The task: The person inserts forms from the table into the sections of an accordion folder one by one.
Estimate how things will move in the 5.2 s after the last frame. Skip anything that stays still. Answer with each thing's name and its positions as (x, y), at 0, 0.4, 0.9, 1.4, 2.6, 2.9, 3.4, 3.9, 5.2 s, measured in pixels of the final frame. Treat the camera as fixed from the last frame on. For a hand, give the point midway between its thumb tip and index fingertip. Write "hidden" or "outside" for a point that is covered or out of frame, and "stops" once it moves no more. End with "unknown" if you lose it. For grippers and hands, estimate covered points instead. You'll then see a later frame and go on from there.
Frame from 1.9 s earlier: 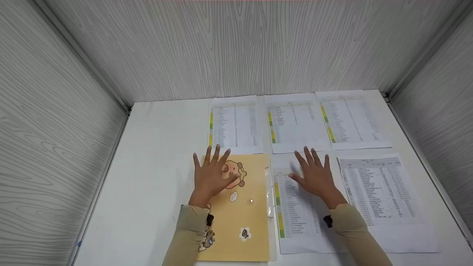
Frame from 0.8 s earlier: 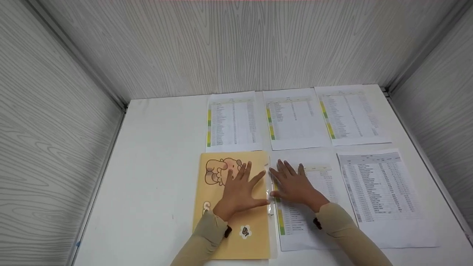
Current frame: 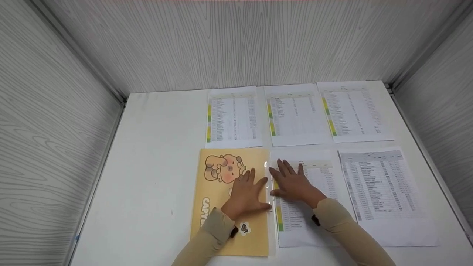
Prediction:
left hand: (265, 188) (266, 187) (258, 183) (241, 176) (238, 178) (231, 176) (224, 172) stops

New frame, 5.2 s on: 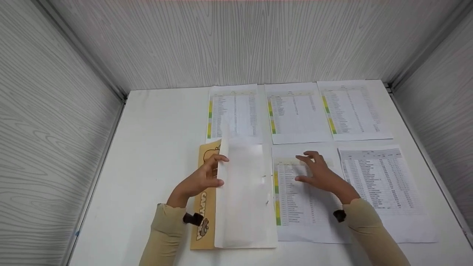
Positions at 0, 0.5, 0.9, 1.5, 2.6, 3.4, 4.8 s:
form with yellow-green stripe: (309, 193) (309, 193) (309, 193) (309, 194) (309, 194) (311, 195) (327, 170)
right hand: (293, 164) (325, 163) (328, 169) (324, 173) (323, 173) (323, 172) (352, 147)

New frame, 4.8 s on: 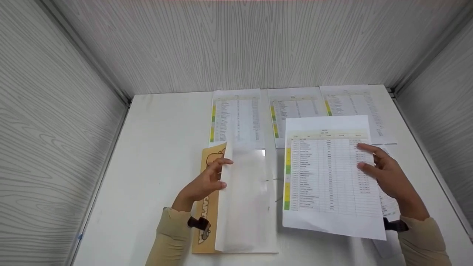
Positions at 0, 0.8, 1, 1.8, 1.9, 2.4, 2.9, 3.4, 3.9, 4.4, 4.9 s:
form with yellow-green stripe: (330, 175) (301, 175) (294, 179) (269, 190) (266, 189) (255, 190) (249, 191) (247, 191) (245, 192) stops
right hand: (355, 152) (323, 149) (313, 153) (286, 159) (284, 159) (276, 170) (268, 176) (263, 175) (258, 177) (253, 179) (252, 179)

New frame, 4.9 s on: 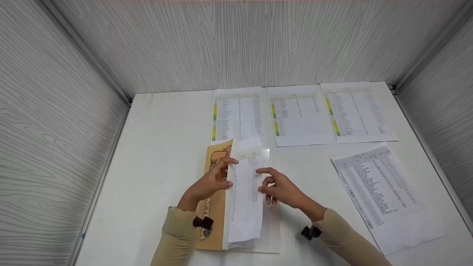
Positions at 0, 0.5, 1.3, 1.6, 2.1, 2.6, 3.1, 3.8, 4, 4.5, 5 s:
right hand: (253, 177) (253, 176) (255, 172) (256, 173) (258, 173) (256, 175) (253, 176) (308, 159) (333, 155) (373, 160) (395, 167)

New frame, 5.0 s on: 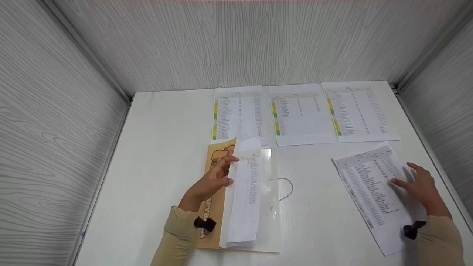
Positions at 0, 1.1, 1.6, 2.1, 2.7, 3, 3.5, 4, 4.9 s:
form with grey header: (387, 193) (381, 198) (386, 198) (392, 178) (377, 147) (354, 146) (324, 153) (333, 148) (337, 144)
right hand: (396, 167) (390, 174) (397, 173) (416, 157) (402, 136) (382, 134) (352, 136) (351, 136) (355, 135)

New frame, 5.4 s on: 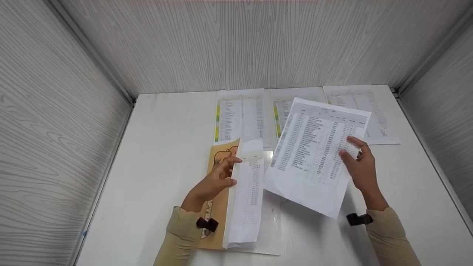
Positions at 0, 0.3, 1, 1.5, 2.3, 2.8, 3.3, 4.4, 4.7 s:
form with grey header: (317, 154) (305, 164) (297, 182) (291, 192) (275, 194) (275, 195) (270, 195) (265, 193) (267, 193)
right hand: (341, 140) (327, 144) (317, 157) (307, 165) (281, 171) (285, 186) (275, 178) (265, 172) (276, 166)

